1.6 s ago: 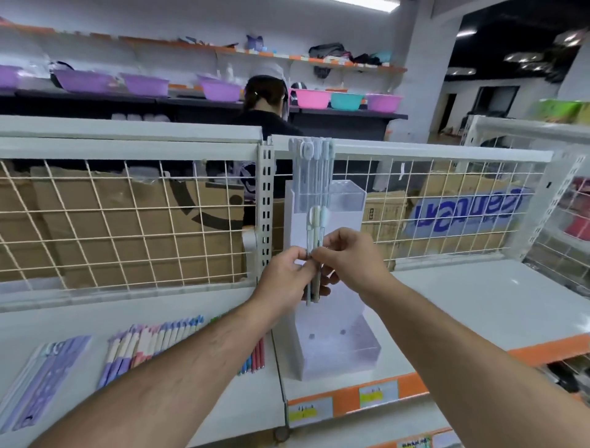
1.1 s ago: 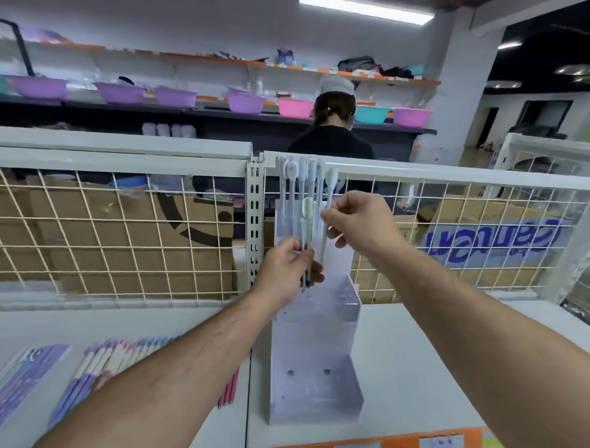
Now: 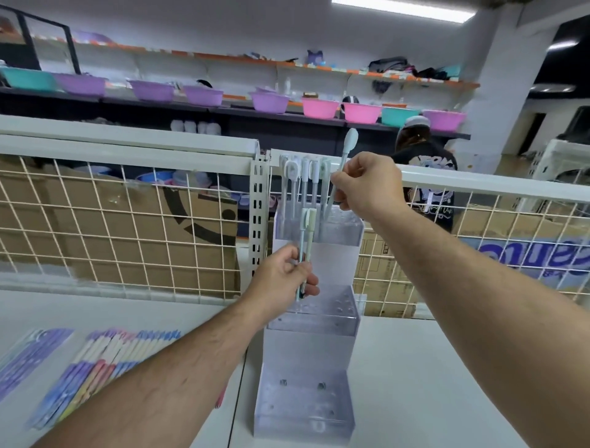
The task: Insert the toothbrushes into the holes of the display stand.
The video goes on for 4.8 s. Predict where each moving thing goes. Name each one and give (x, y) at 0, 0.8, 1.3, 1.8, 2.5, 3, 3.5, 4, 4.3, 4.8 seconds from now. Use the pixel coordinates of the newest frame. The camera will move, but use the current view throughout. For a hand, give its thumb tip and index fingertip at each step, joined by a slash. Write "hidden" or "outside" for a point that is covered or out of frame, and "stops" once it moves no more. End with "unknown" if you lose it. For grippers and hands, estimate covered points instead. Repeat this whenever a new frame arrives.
pale mint toothbrush: (340, 174) (325, 197) stops
gray-green toothbrush: (307, 249) (308, 250) (311, 247) (349, 171) (333, 203) (331, 190) stops
light blue toothbrush: (301, 249) (304, 250) (306, 248) (304, 247) (304, 247) (310, 246) (333, 212) (344, 177) (336, 191) (342, 198)
left hand: (307, 262)/(306, 267) (307, 264)/(308, 267) (309, 259)/(316, 266) (302, 258)/(311, 268) (302, 256)/(311, 268) (310, 261)/(313, 273) (326, 294)/(322, 272) (326, 304)/(320, 288) stops
right hand: (335, 175)/(342, 181) (321, 202)/(334, 213) (312, 242)/(319, 247) (353, 161)/(353, 165) (337, 189)/(338, 197) (324, 225)/(331, 233) (338, 194)/(342, 201) (349, 163)/(349, 169) (337, 179)/(338, 185) (339, 193)/(345, 198)

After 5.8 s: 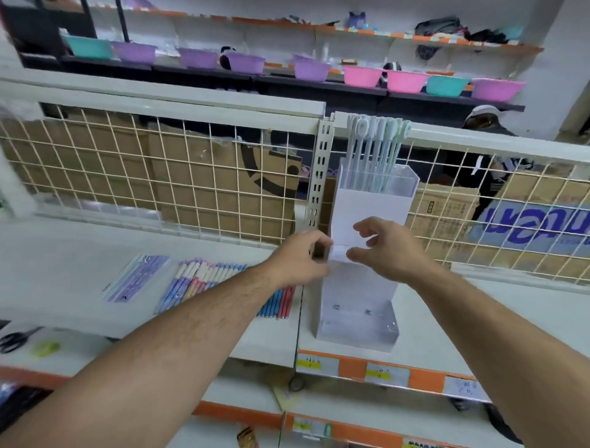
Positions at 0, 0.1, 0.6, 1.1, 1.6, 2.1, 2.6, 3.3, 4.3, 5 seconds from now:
white toothbrush: hidden hidden hidden hidden (112, 269) (125, 261) (115, 241) (213, 260) (353, 232) (406, 169)
teal-headed toothbrush: hidden hidden hidden hidden (126, 269) (136, 262) (130, 241) (228, 257) (360, 227) (370, 202)
purple toothbrush: hidden hidden hidden hidden (133, 269) (139, 262) (137, 243) (236, 249) (360, 216) (364, 192)
left hand: (330, 267)/(334, 243) (314, 270)/(319, 247) (193, 278)/(201, 257) (129, 281)/(137, 265) (133, 269)/(118, 267) (121, 275)/(124, 276) (124, 245)/(126, 253) (229, 243)/(246, 254) (356, 217)/(380, 219) (367, 204)/(377, 202)
right hand: (346, 249)/(355, 223) (330, 257)/(339, 231) (207, 273)/(224, 250) (142, 273)/(157, 259) (148, 262)/(154, 255) (154, 261)/(159, 256) (152, 265)/(155, 260) (245, 269)/(244, 266) (354, 233)/(358, 220) (408, 172)/(409, 174)

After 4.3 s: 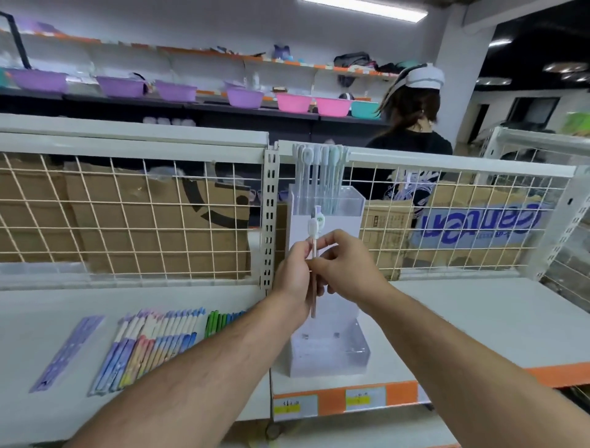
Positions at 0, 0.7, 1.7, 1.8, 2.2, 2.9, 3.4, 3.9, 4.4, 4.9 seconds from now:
white toothbrush: (313, 263) (351, 195) (339, 183) (341, 178) stops
teal-headed toothbrush: (318, 256) (322, 227) (325, 233) (325, 233) (330, 229) (355, 152) (353, 155) (346, 172) (345, 181) (345, 179)
purple toothbrush: (316, 245) (315, 218) (318, 217) (318, 217) (323, 218) (321, 219) (321, 220) (321, 220) (322, 220) (334, 221)
left hand: (313, 246)/(336, 245) (320, 230)/(329, 227) (320, 240)/(328, 239) (319, 239)/(328, 239) (323, 238)/(332, 239) (319, 238)/(330, 238) (319, 237)/(331, 236) (319, 237)/(331, 236) (319, 238)/(332, 237) (327, 239)/(342, 238)
right hand: (313, 263)/(315, 249) (353, 196)/(354, 198) (343, 185)/(348, 191) (345, 186)/(352, 194) (327, 228)/(334, 233) (357, 145)/(358, 149) (355, 147)/(356, 150) (345, 164)/(349, 168) (342, 176)/(350, 182) (330, 218)/(337, 222)

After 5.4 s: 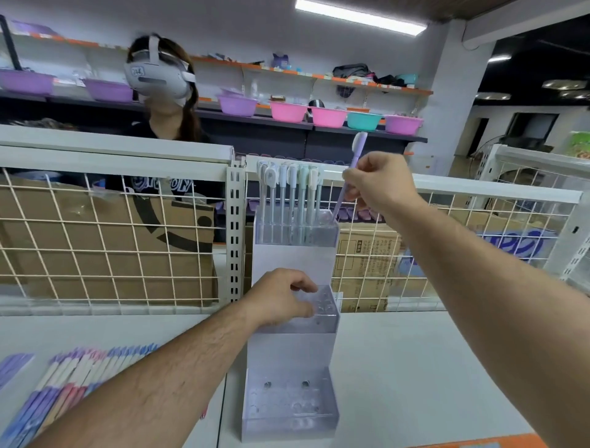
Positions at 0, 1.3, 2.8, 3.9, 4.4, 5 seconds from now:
purple toothbrush: (348, 177) (320, 200) stops
purple toothbrush: (15, 369) (15, 369) (15, 369) outside (36, 336) (217, 313)
purple toothbrush: (11, 368) (11, 368) (11, 368) outside (20, 347) (200, 325)
purple toothbrush: (7, 366) (7, 366) (7, 366) outside (9, 348) (194, 323)
left hand: (315, 311)/(317, 291) (309, 311)/(317, 289) outside outside (55, 351)/(66, 351) (220, 316)/(229, 325)
right hand: (346, 174)/(350, 179) (328, 237)/(327, 227) outside/(14, 346) (12, 380)/(21, 369) (66, 338)/(63, 351) (231, 312)/(232, 319)

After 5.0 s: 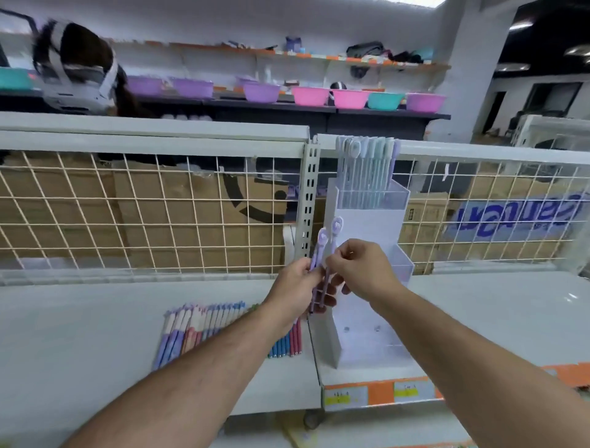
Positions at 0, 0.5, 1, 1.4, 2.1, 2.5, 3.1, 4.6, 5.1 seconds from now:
purple toothbrush: (330, 259) (392, 212) (420, 147) (401, 157) (394, 174) stops
purple toothbrush: (317, 268) (373, 232) (374, 214) (372, 215) (379, 216) (407, 179) (408, 156) (402, 174) (402, 174)
purple toothbrush: (313, 266) (370, 229) (371, 213) (368, 214) (373, 216) (369, 217) (369, 217) (426, 150) (416, 157)
left hand: (324, 265)/(331, 272) (375, 229)/(381, 234) (375, 215)/(380, 217) (372, 217)/(378, 219) (378, 219)/(384, 220) (368, 211)/(384, 213) (368, 226)/(381, 220) (397, 257)/(399, 240) (402, 260)/(397, 246)
right hand: (332, 261)/(335, 267) (392, 216)/(398, 218) (415, 153)/(421, 154) (401, 163)/(403, 165) (377, 203)/(387, 210) (407, 170)/(411, 175) (409, 146)/(412, 152) (422, 144)/(426, 148) (411, 149)/(417, 155)

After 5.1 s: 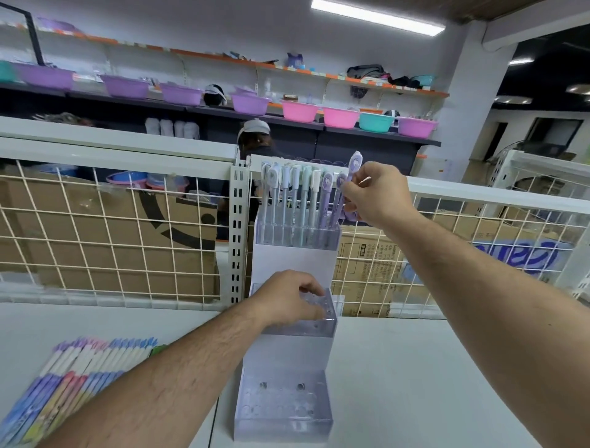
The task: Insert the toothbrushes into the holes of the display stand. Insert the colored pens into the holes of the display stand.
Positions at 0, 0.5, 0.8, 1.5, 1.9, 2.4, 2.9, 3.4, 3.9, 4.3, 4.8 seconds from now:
purple toothbrush: (346, 191) (339, 206) (336, 211) (336, 211) (336, 211) (336, 211) hidden hidden hidden hidden hidden
bunch of purple-and-white pens: (29, 393) (29, 393) (29, 393) (29, 393) (29, 393) (29, 393) (29, 393) (35, 374) (34, 368) (42, 352) (151, 345)
left hand: (327, 310)/(324, 292) (326, 310)/(324, 292) (325, 311)/(325, 291) (299, 321)/(297, 301) (218, 331)/(224, 310) (46, 380)/(63, 357) (35, 390)/(22, 390) (32, 387)/(7, 405) (29, 375)/(28, 389) (41, 359)/(48, 368) (149, 368)/(167, 364)
right hand: (344, 180)/(349, 188) (341, 197)/(343, 202) (343, 212)/(345, 220) (321, 281)/(323, 271) (240, 294)/(243, 284) (83, 367)/(97, 350) (78, 389)/(86, 376) (80, 390)/(79, 386) (82, 393)/(77, 391) (77, 378)/(70, 381) (148, 353)/(133, 368)

